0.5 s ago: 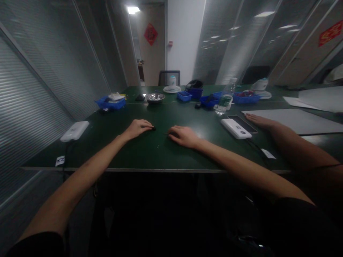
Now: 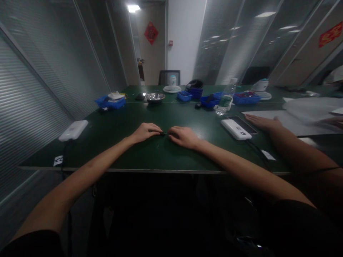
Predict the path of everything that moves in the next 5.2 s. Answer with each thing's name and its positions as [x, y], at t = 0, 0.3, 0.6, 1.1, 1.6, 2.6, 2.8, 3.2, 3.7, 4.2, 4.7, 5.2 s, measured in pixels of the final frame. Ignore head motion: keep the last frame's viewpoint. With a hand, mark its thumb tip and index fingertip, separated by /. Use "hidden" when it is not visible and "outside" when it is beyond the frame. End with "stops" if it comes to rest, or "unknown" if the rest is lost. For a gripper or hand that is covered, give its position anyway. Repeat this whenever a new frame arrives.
small black object: [162, 133] [162, 133] [164, 134] [163, 134] [141, 122] [121, 120] [132, 121] [163, 133] [162, 134] [163, 135] [157, 131] [130, 120]
left hand: [159, 134]/[163, 133] [160, 134]/[163, 133] [161, 135]/[164, 133] [161, 135]/[165, 134] [140, 123]/[141, 121] [121, 120]/[121, 118] [133, 121]/[134, 120] [160, 135]/[164, 133] [159, 135]/[163, 133] [162, 136]/[167, 133] [155, 132]/[158, 130] [131, 121]/[132, 119]

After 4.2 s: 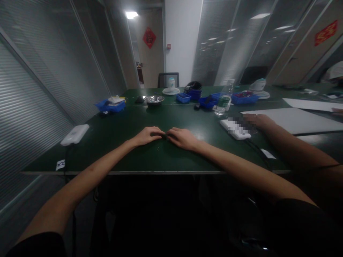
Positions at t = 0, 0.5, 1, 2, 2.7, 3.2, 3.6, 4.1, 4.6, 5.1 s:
small black object: [163, 136] [157, 133] [131, 123] [162, 136] [164, 137] [162, 135] [137, 124] [128, 123] stops
left hand: [162, 138]/[167, 135] [155, 134]/[158, 132] [131, 124]/[133, 122] [160, 136]/[163, 135] [162, 137]/[166, 135] [160, 136]/[162, 135] [137, 125]/[138, 123] [127, 123]/[127, 120] [127, 124]/[127, 122] [129, 123]/[129, 122]

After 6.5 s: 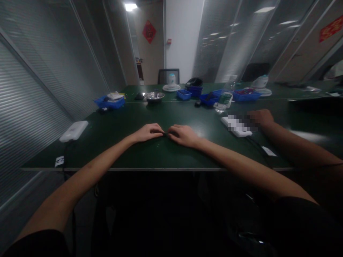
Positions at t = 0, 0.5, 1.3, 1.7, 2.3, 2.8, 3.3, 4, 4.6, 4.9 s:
small black object: [164, 134] [143, 122] [129, 120] [152, 127] [163, 133] [163, 134] [143, 123] [132, 119] [140, 122] [162, 130]
left hand: [162, 135]/[165, 134] [143, 123]/[144, 121] [130, 121]/[129, 118] [151, 129]/[154, 126] [161, 135]/[166, 133] [162, 135]/[166, 134] [142, 124]/[144, 121] [131, 120]/[132, 118] [140, 123]/[141, 121] [159, 131]/[164, 127]

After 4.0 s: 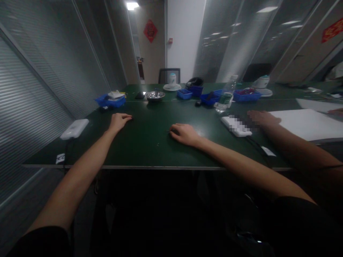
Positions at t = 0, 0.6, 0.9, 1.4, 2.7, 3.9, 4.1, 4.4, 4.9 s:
small black object: [132, 118] [140, 121] [162, 129] [163, 132] [136, 119] [162, 131] [164, 132] [165, 133] [155, 128]
left hand: [131, 118]/[132, 117] [140, 122]/[142, 120] [159, 130]/[164, 126] [161, 132]/[165, 130] [134, 119]/[136, 118] [160, 131]/[164, 129] [161, 133]/[165, 131] [162, 134]/[167, 130] [154, 128]/[156, 127]

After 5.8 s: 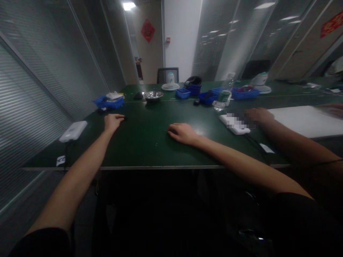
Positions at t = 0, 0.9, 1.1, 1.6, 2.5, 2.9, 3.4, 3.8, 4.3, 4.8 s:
small black object: [125, 119] [122, 119] [122, 119] [148, 125] [162, 131] [162, 132] [137, 121] [123, 118] [122, 118] [130, 119]
left hand: [124, 119]/[124, 116] [122, 120]/[122, 117] [123, 120]/[122, 117] [146, 125]/[149, 123] [160, 133]/[164, 130] [160, 133]/[164, 131] [135, 122]/[136, 120] [122, 120]/[122, 118] [121, 119]/[121, 117] [133, 120]/[135, 119]

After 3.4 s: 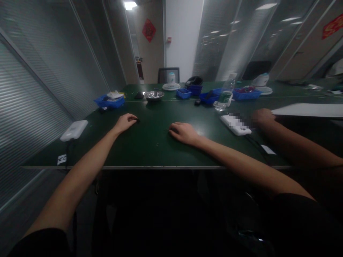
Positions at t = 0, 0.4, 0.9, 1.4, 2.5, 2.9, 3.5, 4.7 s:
small black object: [138, 121] [124, 117] [122, 118] [131, 118] [163, 131] [162, 132] [163, 131] [120, 118]
left hand: [136, 122]/[137, 119] [123, 120]/[123, 117] [122, 119]/[122, 116] [133, 120]/[136, 119] [160, 132]/[164, 130] [160, 132]/[164, 130] [160, 133]/[166, 130] [118, 120]/[121, 117]

